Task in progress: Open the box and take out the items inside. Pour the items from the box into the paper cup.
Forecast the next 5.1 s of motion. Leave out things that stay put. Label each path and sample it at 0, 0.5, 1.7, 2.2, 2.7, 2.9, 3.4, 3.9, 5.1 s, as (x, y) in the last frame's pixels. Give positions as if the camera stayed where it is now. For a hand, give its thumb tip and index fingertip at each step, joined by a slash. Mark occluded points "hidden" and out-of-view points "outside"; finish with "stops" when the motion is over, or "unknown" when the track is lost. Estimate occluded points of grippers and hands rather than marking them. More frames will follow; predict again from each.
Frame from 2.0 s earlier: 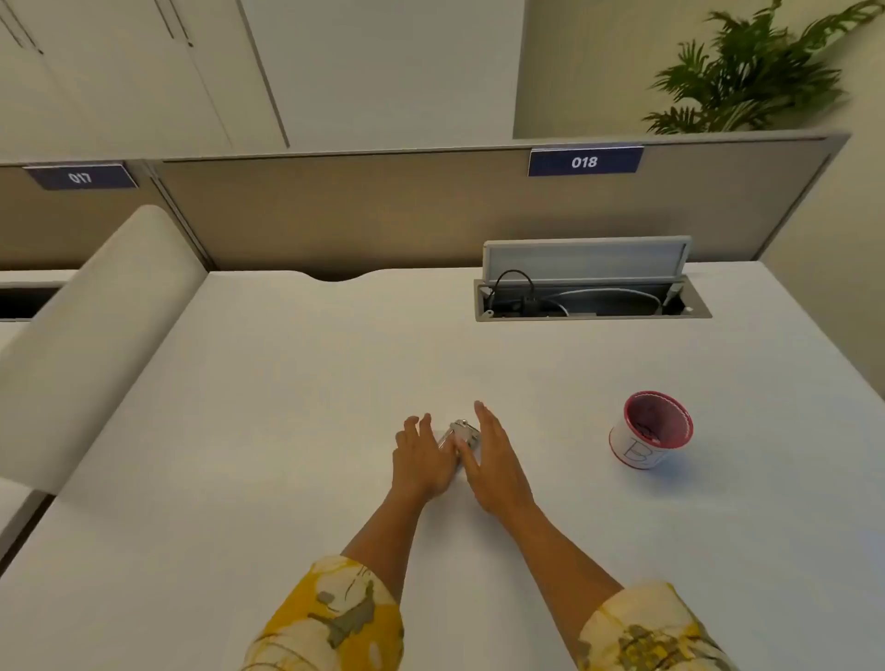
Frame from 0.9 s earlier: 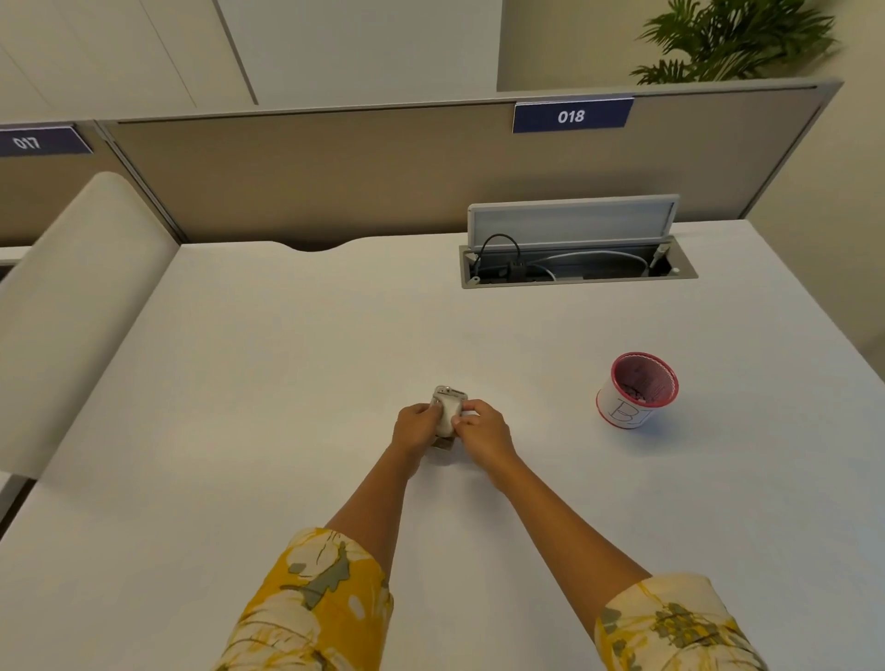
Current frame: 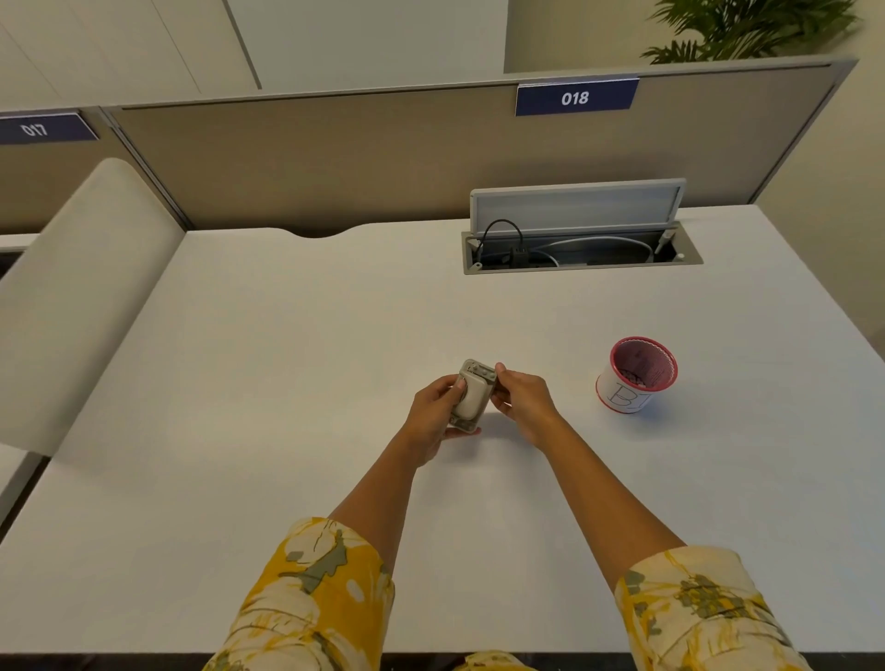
grey hole punch: (473, 394) (478, 398) (482, 387) (501, 357) (500, 357) (499, 356) (515, 357) (538, 367) (524, 425)
clear plastic hole punch tray: hidden hidden hidden hidden hidden hidden (483, 366) (484, 371) (499, 388)
left hand: (465, 383)/(474, 384) (470, 386)/(480, 387) (458, 361)/(489, 372) (483, 363)/(507, 361) (476, 367)/(503, 362) (473, 368)/(500, 364) (467, 371)/(491, 366) (464, 376)/(482, 370) (481, 385)/(497, 395)
right hand: (498, 367)/(485, 376) (505, 370)/(493, 380) (493, 358)/(495, 350) (521, 325)/(515, 334) (521, 325)/(512, 337) (519, 324)/(509, 336) (527, 343)/(521, 341) (552, 336)/(522, 350) (536, 396)/(544, 417)

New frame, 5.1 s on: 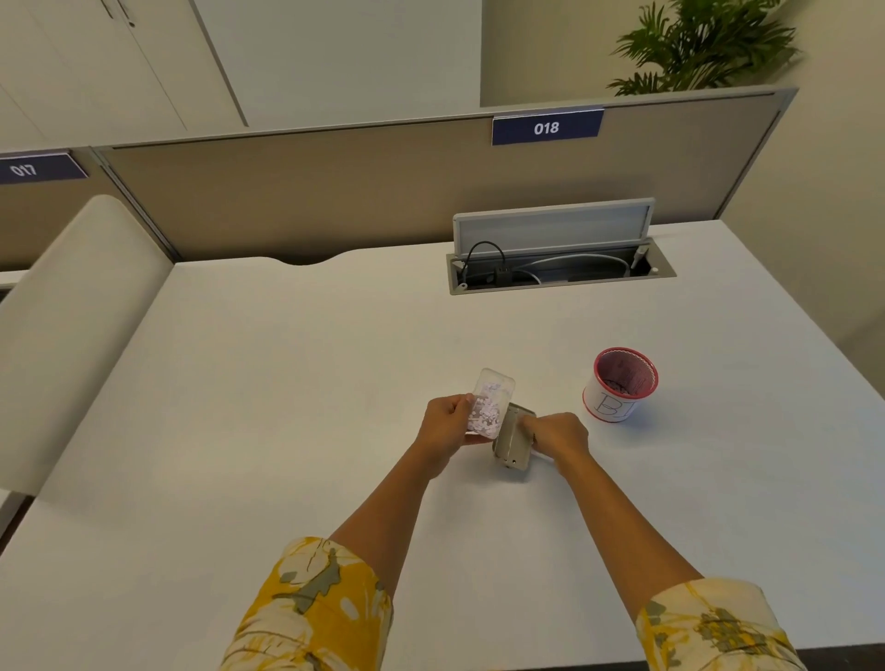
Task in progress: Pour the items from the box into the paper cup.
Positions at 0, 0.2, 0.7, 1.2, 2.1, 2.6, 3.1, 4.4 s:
clear plastic hole punch tray: (489, 403) (505, 408) (553, 404) (642, 364) (626, 376) (625, 374) (625, 376) (627, 367)
left hand: (472, 400)/(488, 409) (487, 403)/(500, 418) (538, 387)/(541, 405) (583, 376)/(586, 360) (597, 404)/(611, 376) (589, 407)/(610, 377) stops
right hand: (525, 409)/(535, 429) (541, 375)/(534, 390) (578, 378)/(581, 377) (680, 349)/(682, 358) (636, 390)/(639, 361) (647, 379)/(653, 365) (642, 390)/(650, 373) (651, 389)/(662, 371)

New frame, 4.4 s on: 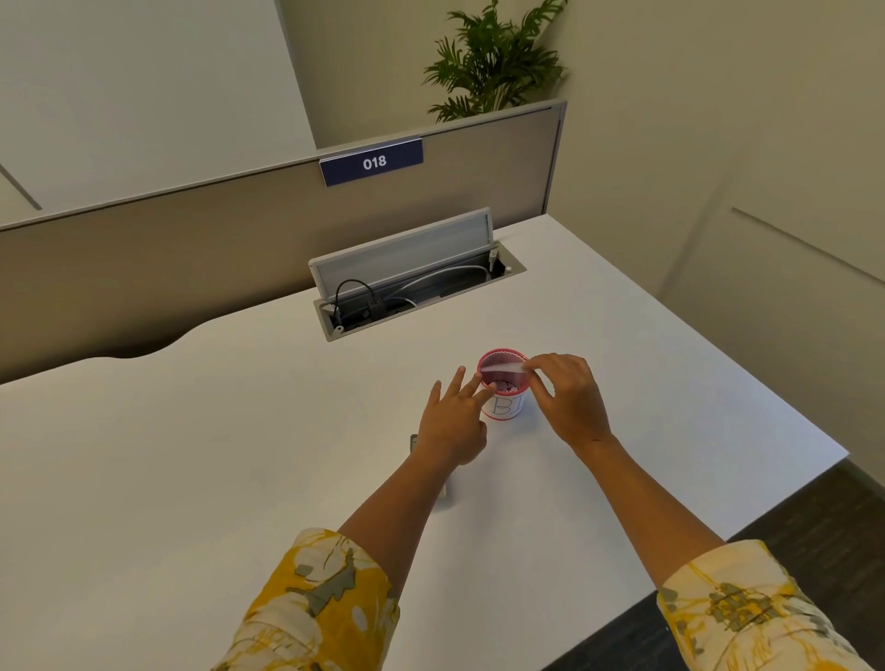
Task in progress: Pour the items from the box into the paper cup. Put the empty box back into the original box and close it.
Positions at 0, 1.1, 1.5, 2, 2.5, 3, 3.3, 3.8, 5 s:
grey hole punch: (431, 472) (431, 472) (431, 472) (412, 481) (387, 450) (363, 476) (366, 480) (367, 477) (382, 470)
clear plastic hole punch tray: (503, 368) (436, 361) (347, 423) (325, 468) (331, 483) (347, 481) hidden hidden hidden
left hand: (483, 417)/(494, 380) (423, 355)/(427, 355) (349, 412)/(361, 413) (323, 468)/(332, 459) (304, 475)/(328, 467) (337, 472)/(364, 466) (342, 466)/(371, 460) (336, 455)/(378, 448) (359, 445)/(386, 443)
right hand: (528, 381)/(531, 363) (462, 372)/(470, 365) (399, 423)/(421, 421) (412, 457)/(423, 452) (401, 428)/(396, 413) (369, 456)/(362, 438) (376, 457)/(364, 442) (372, 452)/(362, 436) (382, 444)/(379, 429)

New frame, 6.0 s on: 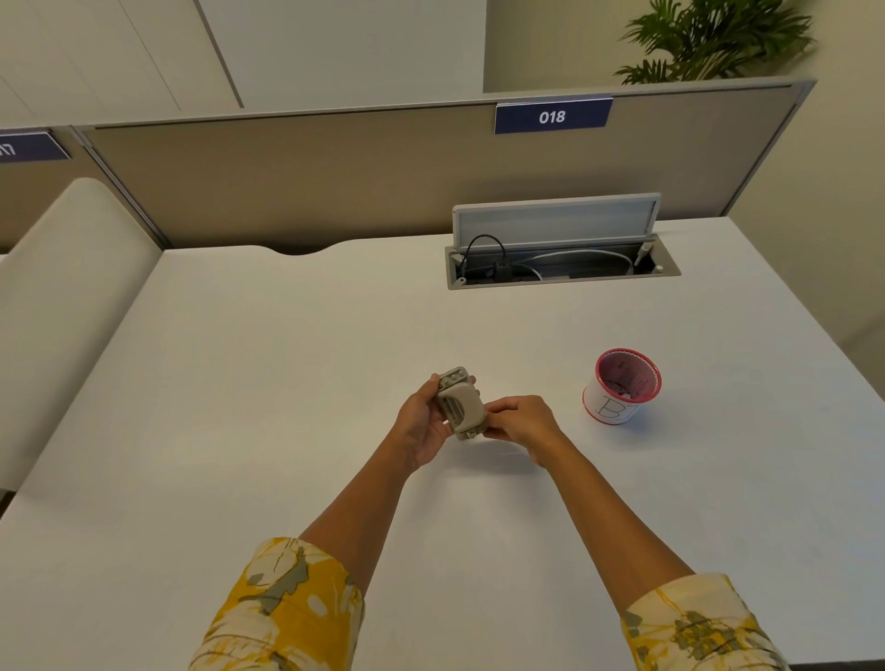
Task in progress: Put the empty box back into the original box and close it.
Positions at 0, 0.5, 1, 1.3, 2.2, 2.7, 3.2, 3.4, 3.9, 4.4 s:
grey hole punch: (462, 404) (478, 380) (480, 379) (477, 385) (466, 411) (458, 409) (450, 385) (448, 359) (421, 315) (411, 296)
left hand: (435, 379)/(464, 379) (456, 412)/(471, 392) (463, 405)/(466, 390) (458, 413)/(464, 400) (454, 411)/(464, 391) (448, 407)/(459, 383) (434, 381)/(438, 373) (411, 362)/(419, 362) (404, 339)/(401, 321) (402, 312)/(400, 293)
right hand: (481, 420)/(479, 411) (491, 414)/(487, 400) (490, 415)/(488, 396) (485, 421)/(485, 400) (479, 406)/(474, 390) (470, 406)/(469, 379) (464, 380)/(459, 363) (461, 355)/(462, 341) (430, 312)/(442, 302) (426, 294)/(433, 289)

